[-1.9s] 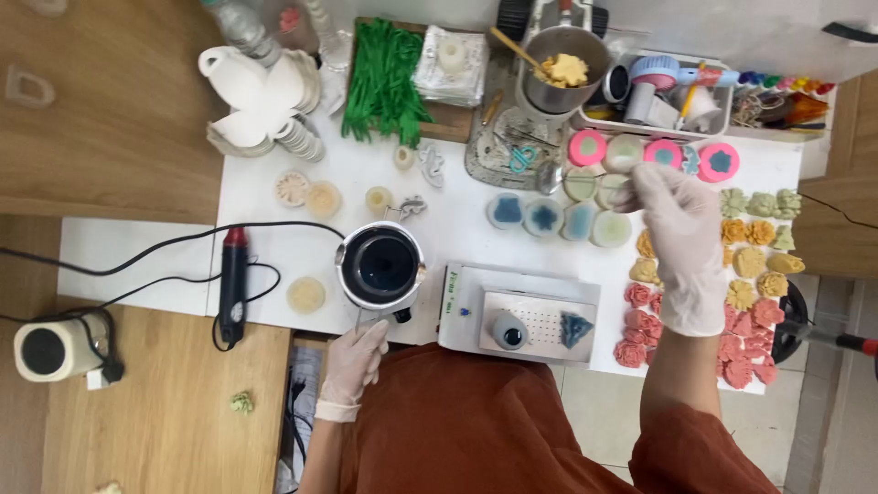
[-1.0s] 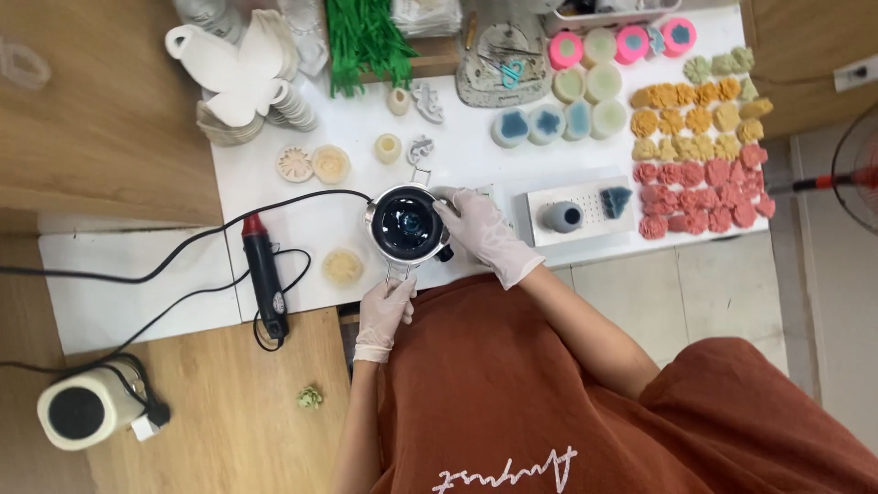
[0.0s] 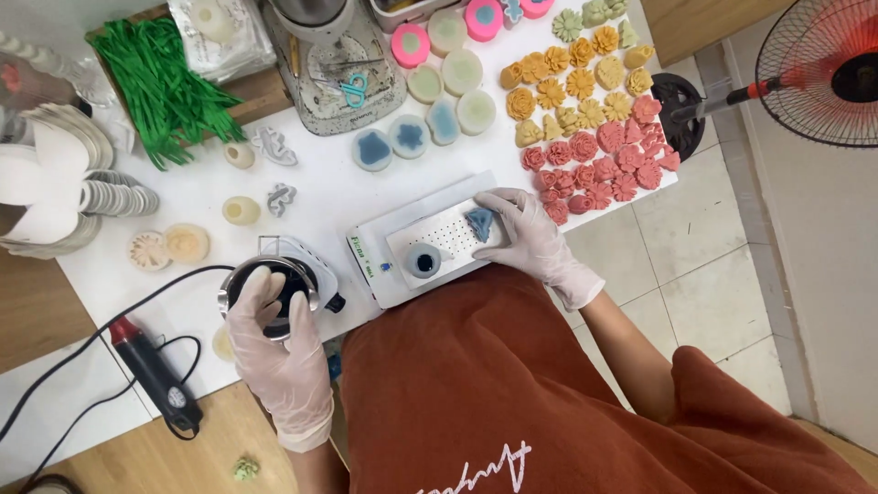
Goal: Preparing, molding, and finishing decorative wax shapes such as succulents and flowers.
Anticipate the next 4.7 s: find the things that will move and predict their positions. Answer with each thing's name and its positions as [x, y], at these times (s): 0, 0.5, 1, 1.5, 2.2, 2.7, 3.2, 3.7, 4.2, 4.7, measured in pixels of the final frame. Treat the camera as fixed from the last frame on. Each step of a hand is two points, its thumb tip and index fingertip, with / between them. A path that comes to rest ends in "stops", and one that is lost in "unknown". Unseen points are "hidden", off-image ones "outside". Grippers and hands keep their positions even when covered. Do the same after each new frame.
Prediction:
triangular mold with blue wax: [479, 222] [490, 211] [524, 110] [429, 103] [345, 155] [358, 143] [350, 148] stops
tall cylindrical mold with blue wax: [423, 261] [423, 261] [423, 261] [423, 261] [423, 261] [423, 261] [423, 261] [427, 241] [430, 243] [440, 233]
left hand: [303, 296]/[262, 275] [372, 260]/[338, 236] [407, 230]/[370, 209] [398, 242]/[362, 227] [324, 280]/[287, 263] [300, 290]/[267, 270] [397, 280]/[368, 237] [425, 263]/[406, 223] [426, 265]/[411, 226] [436, 256]/[421, 212]
right hand: [480, 260]/[479, 199] [496, 235]/[491, 186] [533, 131]/[532, 81] [447, 117]/[430, 74] [355, 174]/[325, 141] [362, 161]/[335, 128] [422, 189]/[402, 150] [429, 263]/[404, 214] [433, 259]/[414, 224] [444, 248]/[427, 210]

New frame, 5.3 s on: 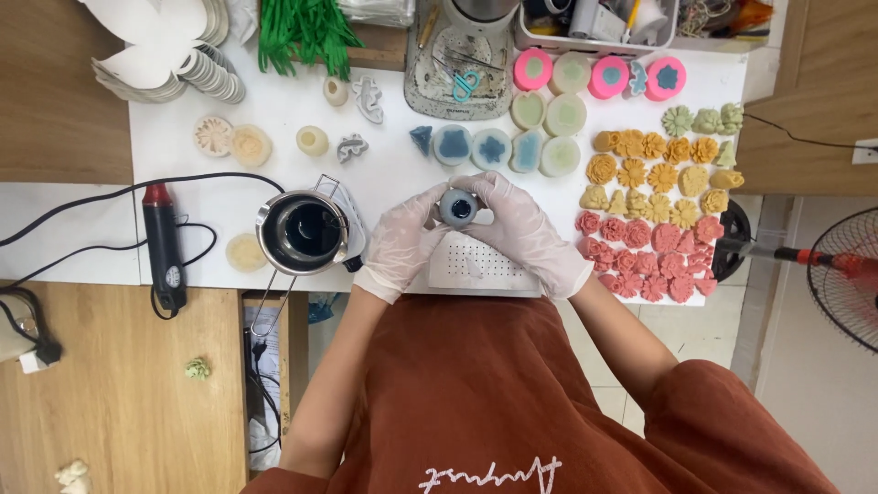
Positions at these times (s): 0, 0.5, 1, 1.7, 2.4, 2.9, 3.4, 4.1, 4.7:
tall cylindrical mold with blue wax: [458, 207] [417, 128] [407, 104] [408, 105] [410, 106] [410, 102] [428, 72] stops
round translucent flower mold: [246, 251] [246, 251] [246, 251] [246, 251] [246, 251] [246, 251] [246, 251] [265, 239] [283, 228]
left hand: [451, 230]/[449, 184] [412, 142]/[404, 105] [397, 115]/[392, 84] [392, 106]/[392, 79] [384, 101]/[393, 78] [389, 108]/[384, 84] [407, 161]/[389, 128] [250, 294]/[230, 270] [292, 257]/[254, 202]
right hand: [457, 228]/[453, 183] [414, 141]/[407, 101] [404, 110]/[395, 72] [406, 107]/[401, 71] [407, 106]/[401, 70] [415, 110]/[406, 65] [495, 179]/[499, 139] [456, 282]/[451, 241] [478, 247]/[505, 212]

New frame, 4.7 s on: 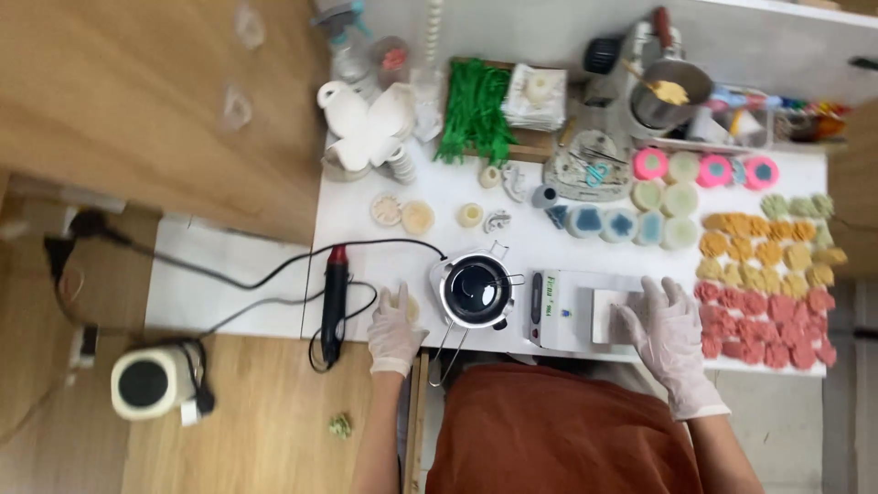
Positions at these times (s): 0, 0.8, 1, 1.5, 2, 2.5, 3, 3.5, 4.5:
steel melting pot with wire handle: [476, 290] [476, 290] [476, 290] [476, 290] [476, 290] [476, 290] [476, 290] [456, 276] [663, 387]
small metal spoon: hidden hidden hidden hidden hidden [467, 285] [467, 285] [469, 280] [687, 392]
round translucent flower mold: [409, 309] [609, 322] [647, 333] [627, 327] [641, 329] [616, 316] [616, 316] [616, 316] hidden
left hand: [426, 333]/[399, 282] [617, 348]/[620, 281] [645, 350]/[655, 289] [635, 342]/[625, 287] [638, 348]/[642, 292] outside [438, 353]/[416, 350] [427, 314]/[454, 341] [600, 403]/[586, 452]
right hand: [622, 314]/[646, 281] [731, 461]/[783, 449] [731, 474]/[771, 454] [652, 340]/[662, 331] [665, 323]/[679, 317] [511, 309]/[545, 262] [484, 280]/[501, 258] [473, 280]/[472, 262] [680, 421]/[701, 409]

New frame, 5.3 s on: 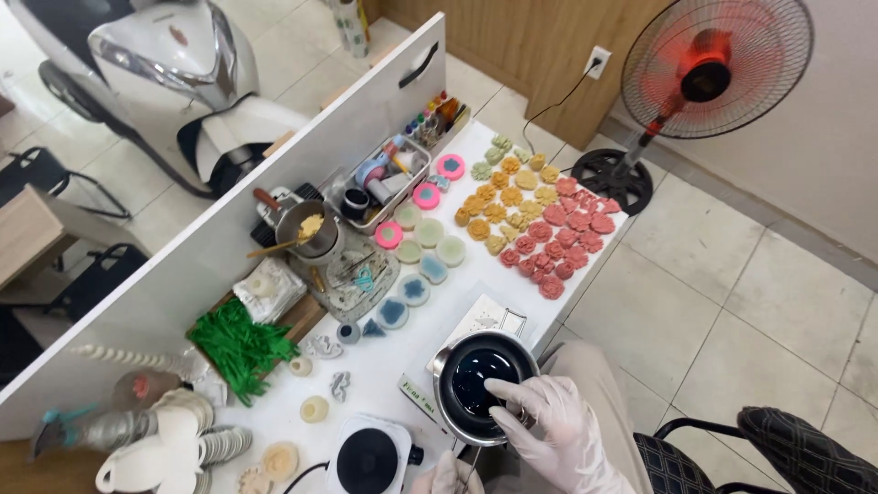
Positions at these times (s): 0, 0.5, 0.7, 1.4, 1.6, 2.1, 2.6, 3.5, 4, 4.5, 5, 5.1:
steel melting pot with wire handle: [487, 387] [493, 344] [470, 347] [446, 352] [447, 350] [447, 354] [433, 350] [412, 353] [402, 352] stops
small metal spoon: [488, 379] [474, 360] [452, 356] [469, 362] [464, 371] [441, 373] [428, 363] [433, 371] [441, 371] [452, 367] [451, 361] [448, 360]
left hand: [442, 449]/[470, 489] [445, 414]/[473, 458] [427, 416]/[464, 452] [452, 449]/[496, 472] [453, 448]/[496, 470] [437, 443]/[477, 472] [428, 446]/[467, 470] [417, 443]/[455, 462] [407, 440]/[444, 457] [402, 438]/[437, 453] stops
right hand: [495, 411]/[493, 380] [472, 402]/[467, 372] [469, 384]/[459, 360] [502, 361]/[485, 354] [498, 384]/[479, 378] [472, 385]/[454, 381] [449, 360]/[439, 357] [446, 334]/[440, 337] [453, 333]/[449, 337] [465, 334]/[460, 337] [467, 348]/[460, 350] [468, 354]/[459, 355]

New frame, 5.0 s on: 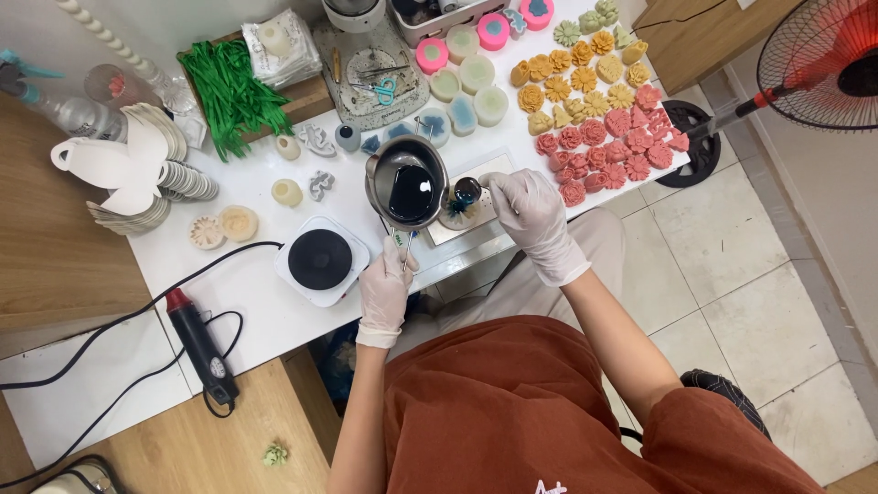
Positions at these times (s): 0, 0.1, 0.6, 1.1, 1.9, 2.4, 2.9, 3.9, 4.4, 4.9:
steel melting pot with wire handle: [407, 181] [407, 181] [414, 179] [426, 181] [411, 179] [406, 177] [405, 177] [423, 180] [415, 179] [412, 178]
small metal spoon: [471, 189] [469, 187] [461, 179] [436, 174] [452, 187] [462, 192] [461, 185] [434, 178] [444, 187] [467, 189]
left hand: [390, 240]/[413, 271] [390, 240]/[413, 271] [396, 239]/[417, 271] [407, 240]/[428, 271] [392, 236]/[413, 271] [390, 236]/[410, 269] [389, 234]/[410, 269] [405, 241]/[424, 273] [399, 239]/[418, 272] [396, 237]/[414, 271]
right hand: [493, 184]/[487, 179] [491, 190]/[484, 183] [499, 165]/[492, 162] [457, 168]/[453, 164] [485, 153]/[478, 157] [493, 167]/[486, 169] [487, 192]/[480, 185] [461, 168]/[455, 165] [485, 155]/[475, 159] [505, 167]/[496, 167]

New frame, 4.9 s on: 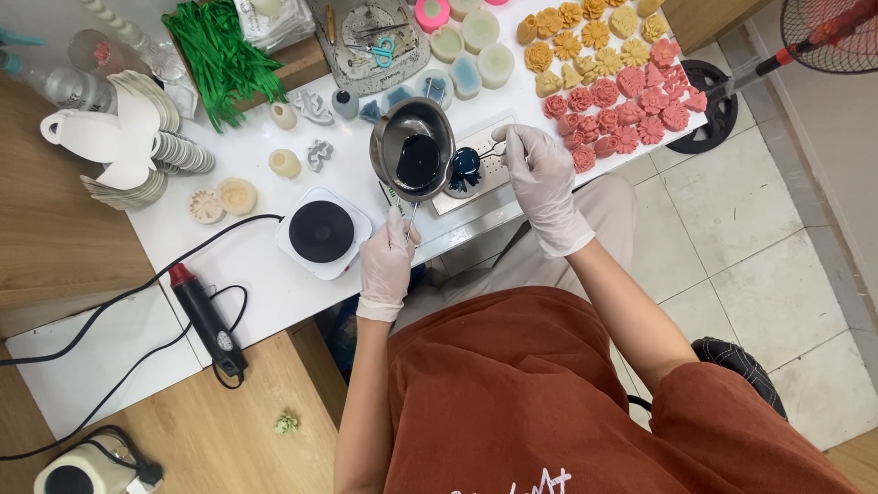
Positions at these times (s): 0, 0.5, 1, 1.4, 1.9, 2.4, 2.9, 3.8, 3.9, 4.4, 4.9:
small metal spoon: [471, 159] [472, 155] [453, 140] [436, 145] [446, 159] [465, 161] [469, 156] [440, 146] [439, 148] [442, 159] [466, 159]
right hand: [511, 135]/[502, 136] [499, 159]/[492, 151] [498, 125]/[491, 120] [460, 141]/[453, 135] [489, 119]/[479, 125] [507, 128]/[496, 132] [502, 144]/[493, 142] [469, 137]/[464, 131] [463, 139]/[458, 132] [486, 120]/[476, 124] [509, 127]/[499, 129]

